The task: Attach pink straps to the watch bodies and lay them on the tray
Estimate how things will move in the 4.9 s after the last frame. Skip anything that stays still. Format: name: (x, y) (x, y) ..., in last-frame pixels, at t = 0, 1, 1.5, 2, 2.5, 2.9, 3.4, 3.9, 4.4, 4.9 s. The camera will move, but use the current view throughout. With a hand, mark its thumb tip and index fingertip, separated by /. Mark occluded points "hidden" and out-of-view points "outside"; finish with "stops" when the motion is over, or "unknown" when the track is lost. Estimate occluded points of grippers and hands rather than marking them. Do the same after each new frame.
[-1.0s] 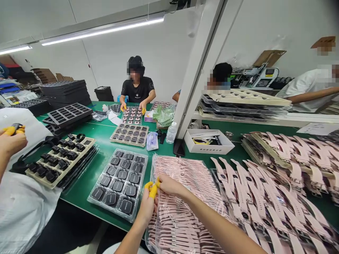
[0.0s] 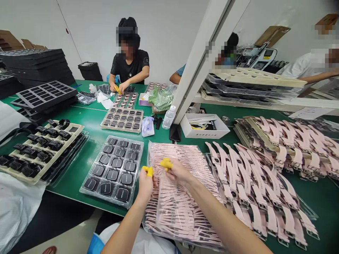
clear plastic bag of pink straps: (179, 192) (178, 182) (181, 183) (180, 182) (175, 177) (174, 178) (181, 183) (181, 186) (181, 191) (181, 192)
bunch of pink straps: hidden hidden hidden hidden hidden hidden hidden hidden (168, 174) (204, 179)
left hand: (155, 166)/(150, 171) (156, 208)/(165, 201) (149, 200)/(153, 205) (155, 216)/(158, 202) (155, 209)/(155, 197) (155, 207)/(154, 198) (154, 210)/(154, 198) (153, 207)/(153, 194) (164, 218)/(165, 207) (162, 216)/(162, 213)
right hand: (158, 162)/(166, 167) (147, 173)/(143, 160) (158, 187)/(157, 159) (149, 184)/(154, 155) (147, 182)/(152, 156) (147, 182)/(151, 163) (152, 188)/(150, 166) (158, 175)/(156, 169) (161, 151)/(171, 143) (182, 152)/(186, 140)

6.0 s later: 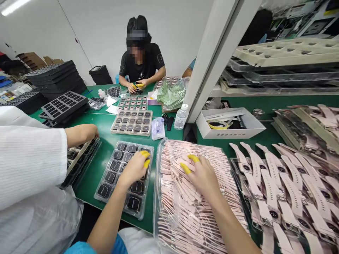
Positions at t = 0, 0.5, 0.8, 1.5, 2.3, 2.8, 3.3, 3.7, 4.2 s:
bunch of pink straps: (188, 183) (189, 173) stops
square watch body: (146, 152) (145, 152) (143, 153) (151, 156) (153, 157) (155, 161) (138, 152) (134, 146) (150, 156)
pink watch strap: hidden hidden (200, 168) (159, 172) (159, 164) (160, 169) (153, 164) (145, 159) (155, 168)
left hand: (148, 163)/(153, 159) (145, 152)/(146, 153) (148, 154)/(147, 154) (151, 160)/(157, 152) (152, 159)/(159, 153) (154, 164)/(160, 159) (140, 152)/(141, 150) (139, 145)/(138, 142) (150, 158)/(156, 152)
right hand: (185, 164)/(187, 158) (186, 161)/(188, 160) (192, 160)/(199, 163) (155, 156)/(154, 161) (155, 158)/(157, 161) (153, 160)/(158, 165) unknown

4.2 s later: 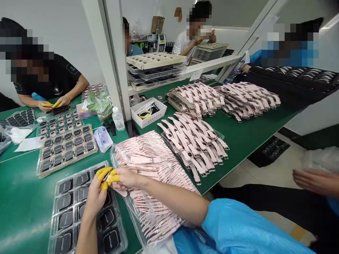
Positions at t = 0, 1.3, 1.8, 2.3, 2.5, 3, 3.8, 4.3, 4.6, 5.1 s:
square watch body: (107, 177) (111, 180) (112, 181) (88, 181) (91, 174) (98, 171) stops
pink watch strap: (118, 186) (116, 199) (118, 199) (98, 183) (103, 176) (109, 174) (112, 175) (112, 175) (112, 175) hidden
square watch body: (81, 185) (81, 185) (81, 185) hidden hidden hidden (80, 182) (84, 175) (101, 171) (110, 177)
pink watch strap: hidden hidden hidden hidden hidden hidden hidden (144, 154) (133, 150) (114, 189)
left hand: (107, 181)/(110, 170) (109, 183)/(114, 173) (111, 184)/(116, 176) (85, 185)/(89, 177) (82, 177)/(86, 175) (89, 171)/(93, 170) (83, 181)/(84, 179) (91, 172)/(89, 170) (106, 172)/(105, 168) (108, 184)/(115, 171)
right hand: (104, 181)/(111, 182) (108, 183)/(114, 181) (108, 185)/(116, 182) (108, 184)/(114, 188) (113, 175)/(114, 179) (117, 169)/(116, 167) (138, 156)/(139, 157) (139, 152)/(141, 154) (128, 151)/(130, 152) (106, 187)/(115, 188)

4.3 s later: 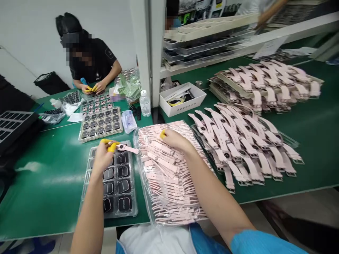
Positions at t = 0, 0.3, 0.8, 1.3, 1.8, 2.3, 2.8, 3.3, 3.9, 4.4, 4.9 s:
square watch body: (110, 146) (122, 147) (126, 154) (127, 155) (131, 155) (128, 152) (127, 155) (119, 154) (120, 153) (127, 154) (127, 155)
pink watch strap: (165, 140) (156, 131) (134, 161) (136, 161) (138, 158) (135, 157) (141, 166) (140, 166) (132, 167) (133, 171) (135, 170)
left hand: (115, 144)/(114, 143) (128, 147)/(127, 144) (128, 157)/(135, 149) (129, 159)/(136, 151) (132, 157)/(137, 148) (129, 154)/(133, 147) (129, 158)/(134, 154) (126, 154)/(127, 151) (125, 152)/(127, 145) (128, 156)/(134, 147) (128, 158)/(135, 148)
right hand: (161, 136)/(163, 139) (150, 130)/(152, 133) (126, 158)/(133, 162) (127, 159)/(136, 163) (129, 155)/(137, 159) (127, 150)/(134, 154) (126, 154)/(133, 157) (127, 152)/(133, 158) (127, 156)/(133, 158) stops

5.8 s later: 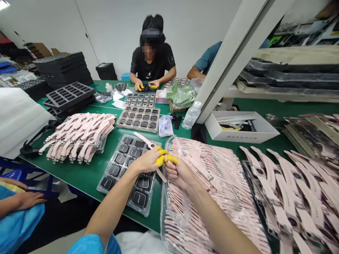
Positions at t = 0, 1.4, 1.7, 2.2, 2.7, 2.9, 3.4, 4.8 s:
square watch body: (163, 157) (139, 144) (140, 143) stops
pink watch strap: (161, 174) (149, 149) stops
square watch body: (128, 140) hidden hidden (125, 141) (132, 136) (149, 146) (159, 155) (160, 159)
pink watch strap: hidden hidden hidden hidden hidden (203, 164) (166, 165) (165, 166)
left hand: (163, 159)/(169, 157) (133, 140)/(135, 140) (133, 138)/(132, 136) (125, 142)/(127, 140) (138, 136)/(137, 135) (156, 145)/(151, 143) (157, 157)/(165, 151) (159, 162)/(166, 153)
right hand: (164, 158)/(170, 164) (179, 153)/(176, 149) (193, 160)/(197, 165) (188, 157)/(196, 162) unknown

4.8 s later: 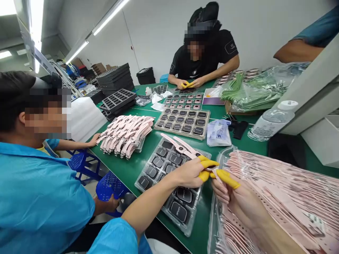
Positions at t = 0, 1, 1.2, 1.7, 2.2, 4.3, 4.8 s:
square watch body: (210, 169) (207, 169) (209, 161) (184, 137) (183, 136) hidden hidden
pink watch strap: (220, 180) (216, 182) (224, 184) (199, 153) (199, 152) hidden hidden
left hand: (209, 173)/(220, 164) (207, 175)/(215, 177) (211, 164)/(212, 156) (201, 145)/(185, 140) (198, 147)/(182, 139) unknown
right hand: (217, 169)/(221, 184) (212, 170)/(217, 182) (217, 159)/(217, 169) (212, 178)/(213, 176) (212, 174)/(221, 180) unknown

